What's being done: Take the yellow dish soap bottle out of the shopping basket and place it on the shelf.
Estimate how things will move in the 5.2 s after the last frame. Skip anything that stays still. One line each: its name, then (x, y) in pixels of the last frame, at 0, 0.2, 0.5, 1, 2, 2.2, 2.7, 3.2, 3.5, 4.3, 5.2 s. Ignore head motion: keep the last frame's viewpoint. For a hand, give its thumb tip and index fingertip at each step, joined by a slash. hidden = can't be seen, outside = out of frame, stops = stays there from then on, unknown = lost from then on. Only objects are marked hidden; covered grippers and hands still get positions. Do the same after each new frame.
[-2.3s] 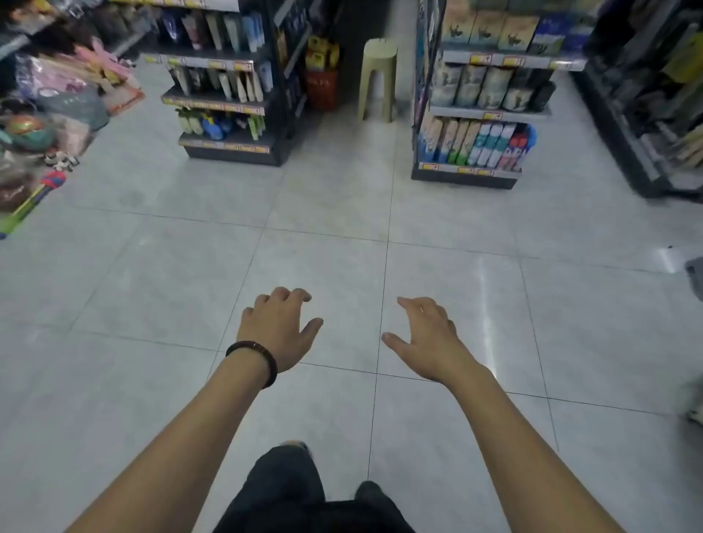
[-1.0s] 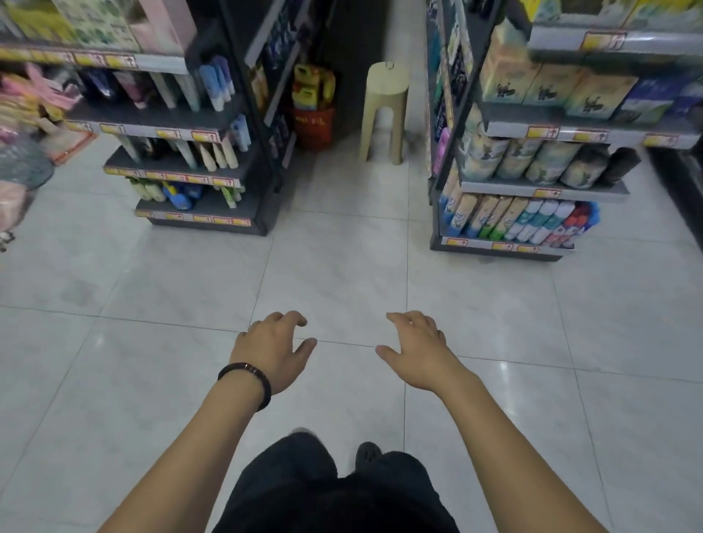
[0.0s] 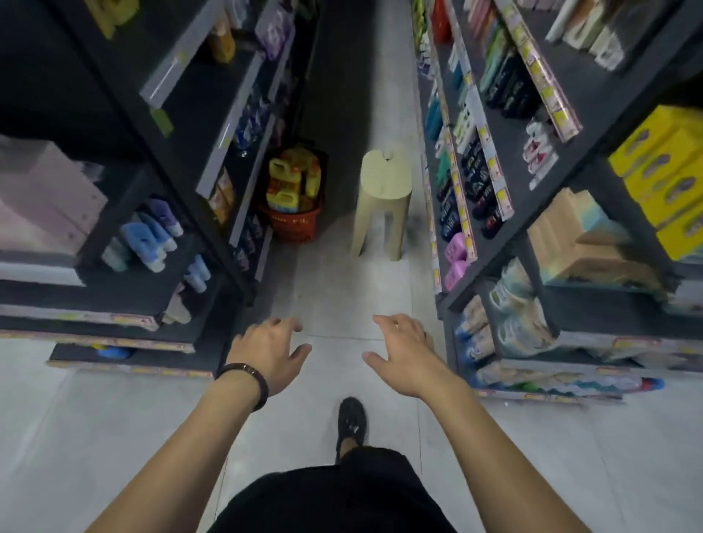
yellow dish soap jug with yellow label: (299, 159) (299, 159) (299, 159) (299, 159) (299, 159) (299, 159) (299, 159) (299, 159) (299, 159) (300, 155) (298, 104)
left hand: (311, 341)/(300, 327) (310, 256)/(301, 247) (303, 178)/(297, 174) (309, 112)/(304, 114) (278, 70)/(273, 75) (268, 69)/(262, 79) (278, 82)/(282, 95) (310, 146)/(302, 148) (321, 145)/(313, 148) (305, 160)/(297, 169) (285, 91)/(286, 100)
right hand: (367, 351)/(379, 316) (368, 269)/(377, 246) (358, 195)/(365, 181) (353, 124)/(361, 117) (316, 55)/(314, 52) (306, 62)/(301, 61) (297, 82)/(292, 90) (306, 140)/(296, 141) (321, 140)/(309, 138) (313, 155)/(297, 151) (305, 107)/(286, 105)

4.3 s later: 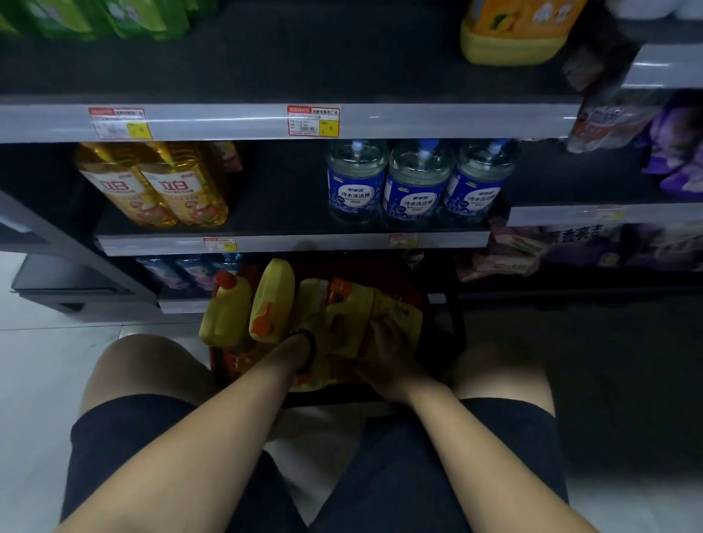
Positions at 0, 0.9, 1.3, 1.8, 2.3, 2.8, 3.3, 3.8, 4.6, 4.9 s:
yellow dish soap jug with yellow label: (369, 322) (329, 269) (190, 39) hidden hidden hidden hidden hidden hidden hidden
yellow dish soap jug with yellow label: (319, 376) (319, 376) (319, 376) (319, 376) (319, 376) (319, 376) (319, 376) (319, 376) (319, 376) (294, 371)
left hand: (346, 339)/(330, 325) (304, 195)/(278, 215) unknown
right hand: (347, 358)/(369, 313) (358, 301)/(363, 235) (252, 105)/outside unknown

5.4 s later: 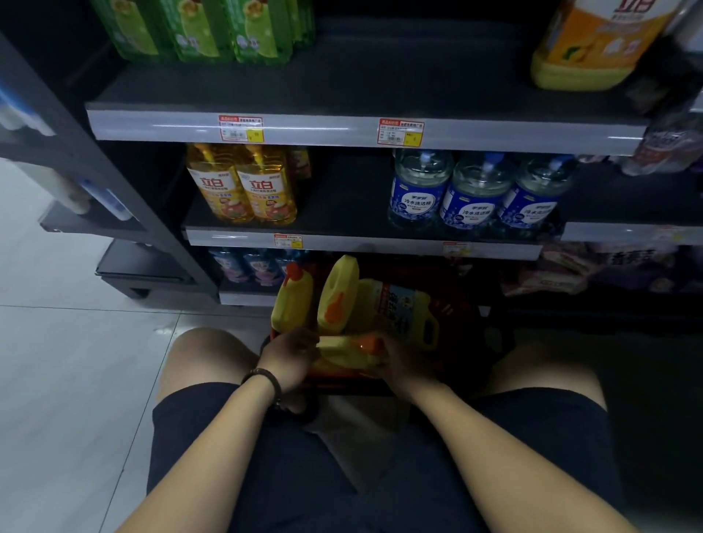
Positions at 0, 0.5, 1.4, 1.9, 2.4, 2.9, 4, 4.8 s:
yellow dish soap jug with yellow label: (347, 354) (386, 343) (308, 14) outside outside outside hidden hidden
left hand: (318, 346)/(319, 340) (371, 371)/(361, 327) outside outside outside outside (312, 325)/(313, 310) (310, 319)/(312, 312)
right hand: (364, 369)/(362, 335) (407, 339)/(422, 305) (313, 48)/outside outside outside outside (359, 311)/(361, 309) (343, 284)/(359, 287)

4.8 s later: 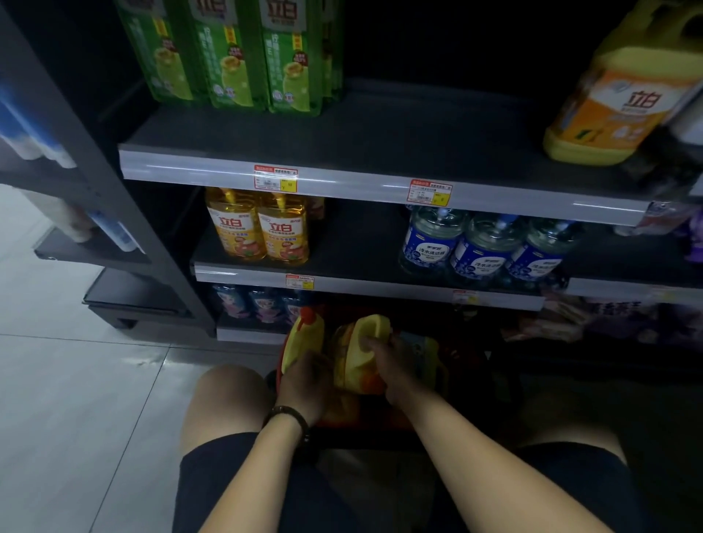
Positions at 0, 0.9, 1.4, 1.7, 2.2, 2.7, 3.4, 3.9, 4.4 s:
yellow dish soap jug with yellow label: (364, 354) (513, 318) outside outside outside outside outside stops
left hand: (328, 370)/(329, 361) (458, 303)/(413, 238) outside outside outside outside (315, 329)/(315, 324) (306, 373)/(287, 350) (311, 343)/(295, 335)
right hand: (361, 333)/(374, 334) (528, 164)/(511, 186) outside outside outside outside (438, 290)/(440, 297) (337, 397)/(336, 395) (357, 371)/(362, 363)

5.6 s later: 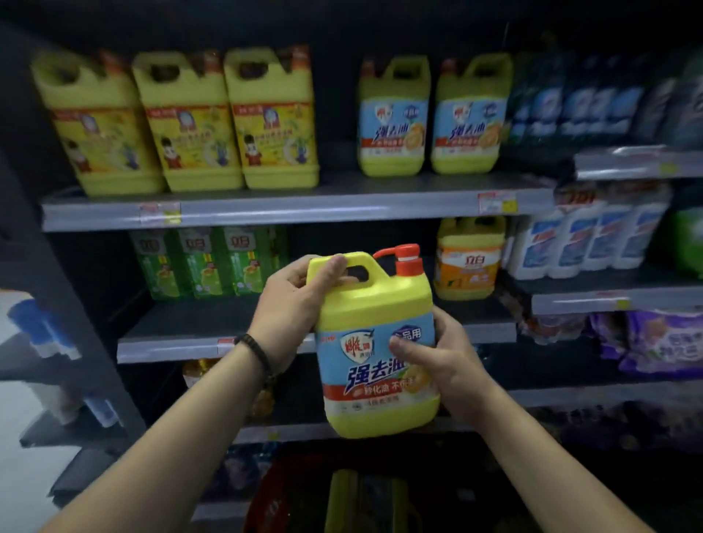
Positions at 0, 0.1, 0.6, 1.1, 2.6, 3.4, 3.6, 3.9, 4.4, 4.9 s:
yellow dish soap jug with blue label: (376, 345) (389, 295) (400, 142) (401, 118) hidden hidden hidden hidden hidden (401, 112)
yellow dish soap jug with blue label: (368, 503) (368, 503) (368, 503) (368, 503) (368, 503) (368, 497) (367, 494) (366, 483) (359, 442) (412, 334)
left hand: (344, 257)/(347, 269) (365, 238)/(361, 236) (399, 137)/(380, 127) (402, 112)/(382, 97) (347, 502)/(346, 493) (361, 527)/(334, 490) outside/(331, 496) (369, 530)/(337, 481) (354, 489)/(339, 455) (396, 366)/(391, 344)
right hand: (391, 345)/(393, 316) (405, 297)/(405, 272) (414, 127)/(421, 119) (414, 113)/(420, 95) (386, 467)/(388, 471) (379, 503)/(410, 513) (383, 477)/(398, 484) (375, 465)/(382, 463) (375, 430)/(372, 426) (419, 356)/(447, 302)

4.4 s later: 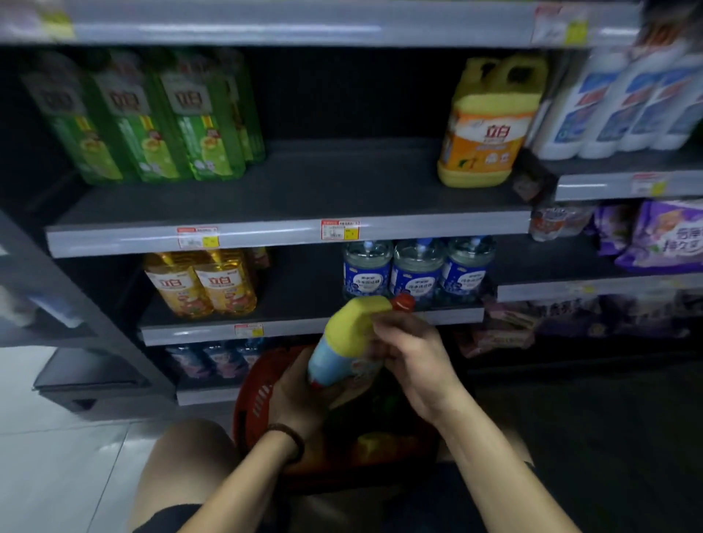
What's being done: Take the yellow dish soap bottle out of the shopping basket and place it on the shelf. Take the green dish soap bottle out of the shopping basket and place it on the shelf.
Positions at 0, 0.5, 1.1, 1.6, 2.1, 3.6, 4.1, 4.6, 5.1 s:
yellow dish soap jug with blue label: (351, 341) (442, 205) outside outside outside hidden hidden hidden hidden
yellow dish soap jug with orange label: (384, 447) (384, 447) (384, 447) (384, 447) (384, 447) (384, 447) (375, 450) (367, 443) (353, 420)
left hand: (346, 384)/(329, 353) (412, 251)/(401, 226) outside outside outside (313, 414)/(317, 404) (321, 434)/(326, 431) (324, 437)/(328, 435) (355, 459)/(338, 398)
right hand: (372, 329)/(369, 324) (450, 235)/(488, 162) outside outside outside (374, 405)/(376, 407) (380, 464)/(374, 441) (362, 445)/(368, 438) (350, 406)/(349, 394)

